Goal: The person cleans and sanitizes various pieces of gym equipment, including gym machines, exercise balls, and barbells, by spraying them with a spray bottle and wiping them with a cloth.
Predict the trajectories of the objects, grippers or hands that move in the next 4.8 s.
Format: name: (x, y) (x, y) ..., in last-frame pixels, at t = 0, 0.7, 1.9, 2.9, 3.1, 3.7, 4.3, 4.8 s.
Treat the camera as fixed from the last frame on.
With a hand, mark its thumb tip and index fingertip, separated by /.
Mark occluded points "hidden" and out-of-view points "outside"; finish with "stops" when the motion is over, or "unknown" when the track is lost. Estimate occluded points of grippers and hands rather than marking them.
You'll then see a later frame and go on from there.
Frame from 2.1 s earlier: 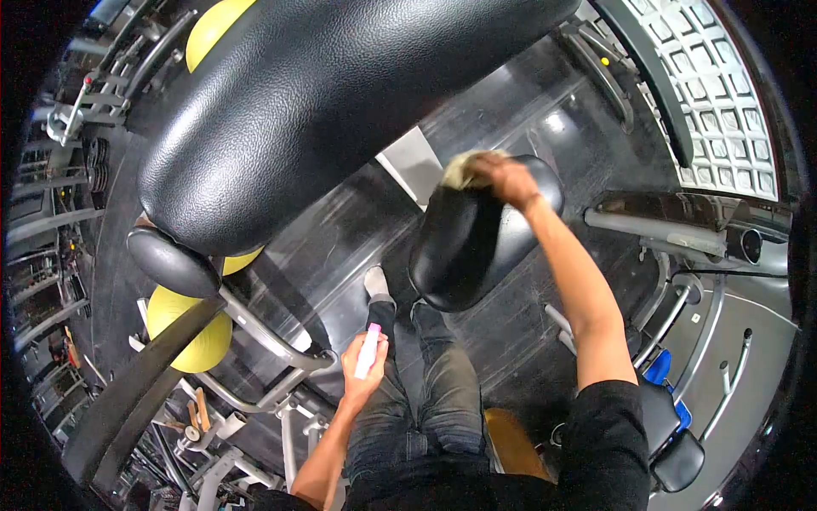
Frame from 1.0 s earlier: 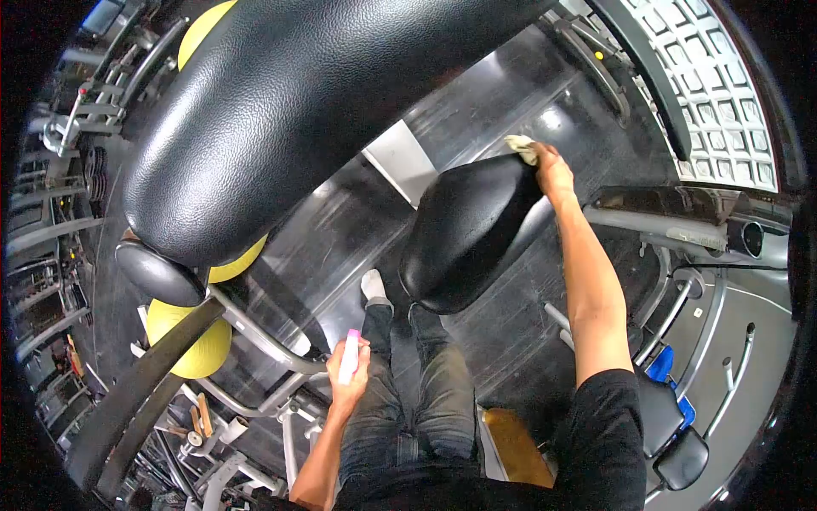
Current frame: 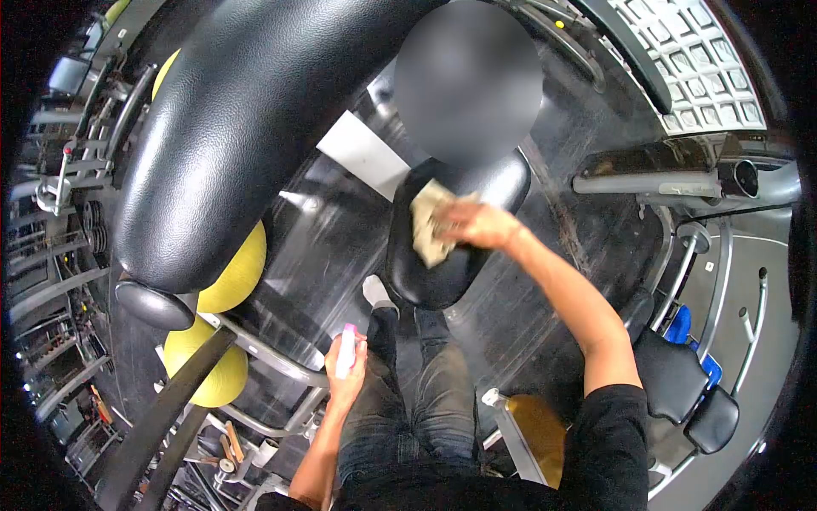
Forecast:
beige cleaning cloth: (434, 221) (413, 288) (464, 302) (362, 256) (419, 262) (444, 281) (447, 289) (496, 219)
pink and white spray bottle: (347, 351) (342, 356) (334, 360) (326, 353) (332, 351) (333, 340) (332, 331) (352, 324)
left hand: (363, 343)/(360, 339) (357, 345)/(355, 342) (350, 351)/(347, 348) (344, 346)/(342, 343) (351, 343)/(347, 341) (349, 333)/(347, 331) (349, 323)/(346, 319) (369, 316)/(368, 312)
right hand: (459, 232)/(438, 232) (437, 304)/(417, 307) (464, 323)/(468, 300) (380, 271)/(373, 259) (426, 286)/(428, 265) (431, 312)/(439, 279) (437, 311)/(443, 280) (486, 247)/(500, 220)

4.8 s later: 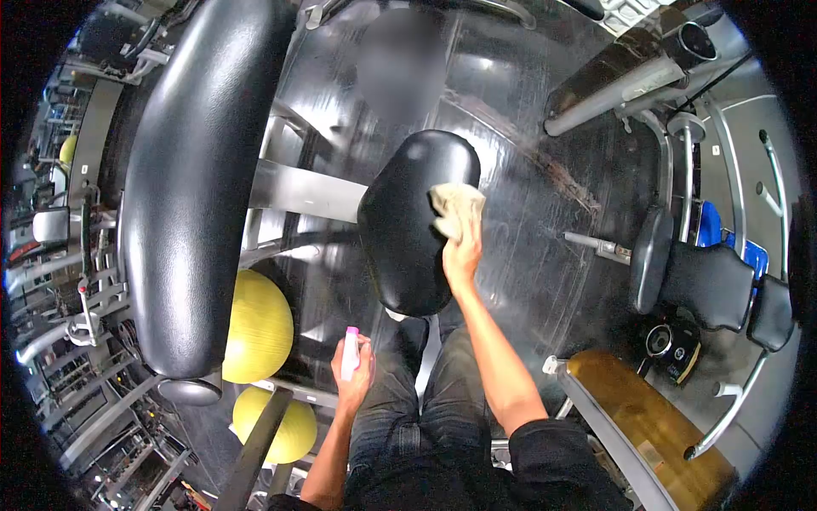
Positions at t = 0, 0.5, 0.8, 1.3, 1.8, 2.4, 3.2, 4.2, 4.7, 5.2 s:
beige cleaning cloth: (456, 208) (471, 183) (475, 181) (437, 136) (362, 204) (446, 144) (460, 161) (384, 282) (451, 111) (436, 297)
pink and white spray bottle: (354, 355) (384, 330) (394, 305) (391, 278) (386, 286) (386, 291) (371, 330) (340, 346) (346, 343) (324, 311)
left hand: (367, 343)/(364, 341) (400, 319)/(396, 316) (408, 291)/(405, 292) (401, 264)/(399, 261) (394, 271)/(390, 269) (395, 274)/(393, 275) (381, 315)/(377, 314) (357, 333)/(354, 332) (353, 326)/(352, 325) (319, 290)/(322, 292)
right hand: (458, 238)/(460, 207) (475, 199)/(484, 175) (478, 207)/(481, 181) (455, 137)/(439, 128) (362, 203)/(355, 205) (476, 158)/(450, 145) (462, 189)/(448, 160) (391, 304)/(376, 292) (468, 133)/(454, 109) (464, 304)/(440, 292)

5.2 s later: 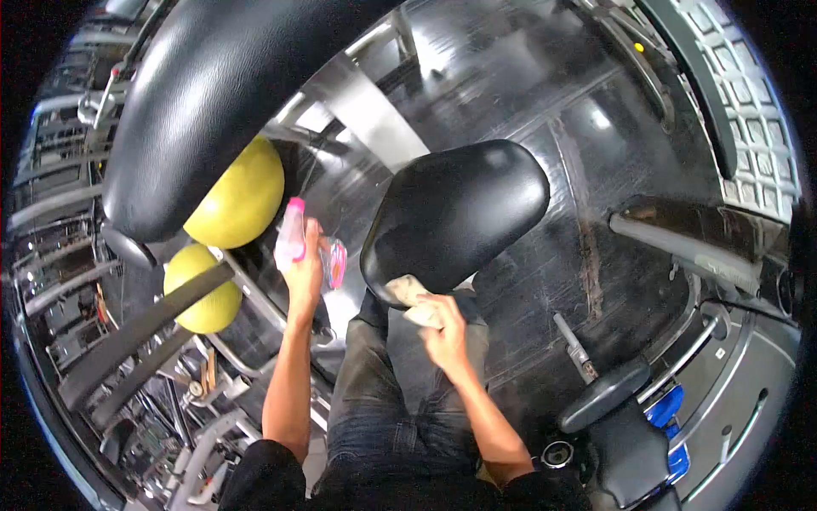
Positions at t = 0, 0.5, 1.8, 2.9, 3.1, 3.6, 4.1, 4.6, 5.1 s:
beige cleaning cloth: (415, 300) (488, 225) (358, 71) (338, 94) (364, 102) (421, 124) (407, 127) (385, 133) (411, 226)
pink and white spray bottle: (304, 245) (283, 221) (268, 257) (253, 272) (247, 272) (251, 283) (257, 291) (263, 290) (316, 298)
left hand: (313, 222)/(315, 225) (292, 194)/(291, 197) (278, 240)/(280, 241) (260, 255)/(261, 256) (254, 255)/(255, 255) (260, 267)/(260, 268) (269, 277)/(267, 274) (276, 276)/(276, 274) (335, 295)/(333, 293)
right hand: (434, 325)/(422, 300) (505, 242)/(496, 209) (339, 89)/(361, 73) (334, 95)/(337, 98) (301, 78)/(326, 58) (399, 128)/(417, 121) (285, 114)/(299, 94) (375, 147)/(393, 137) (420, 251)/(401, 229)

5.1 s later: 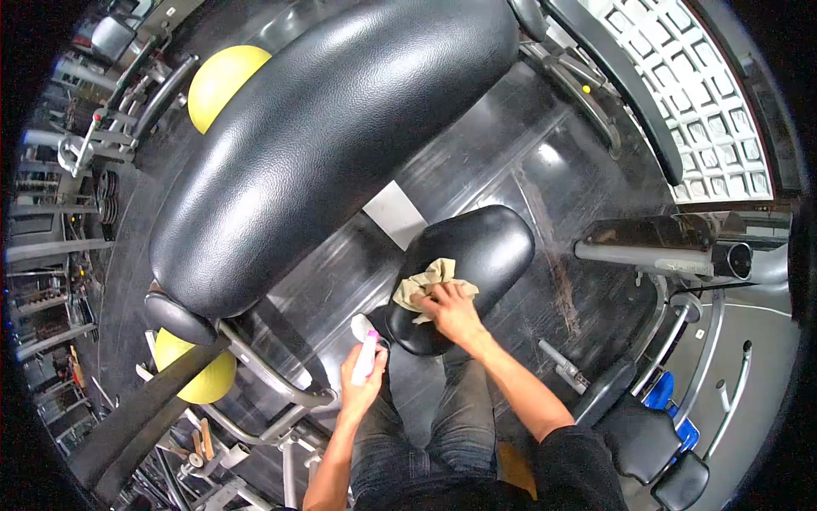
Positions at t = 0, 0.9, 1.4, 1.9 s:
beige cleaning cloth: (431, 286) (505, 255) (491, 261) (490, 259)
pink and white spray bottle: (365, 358) (446, 292) (456, 295) (454, 297)
left hand: (383, 352)/(380, 350) (467, 281)/(454, 273) (473, 285)/(458, 272) (473, 296)/(452, 272)
right hand: (441, 305)/(424, 289) (526, 251)/(517, 241) (510, 260)/(512, 252) (510, 254)/(511, 242)

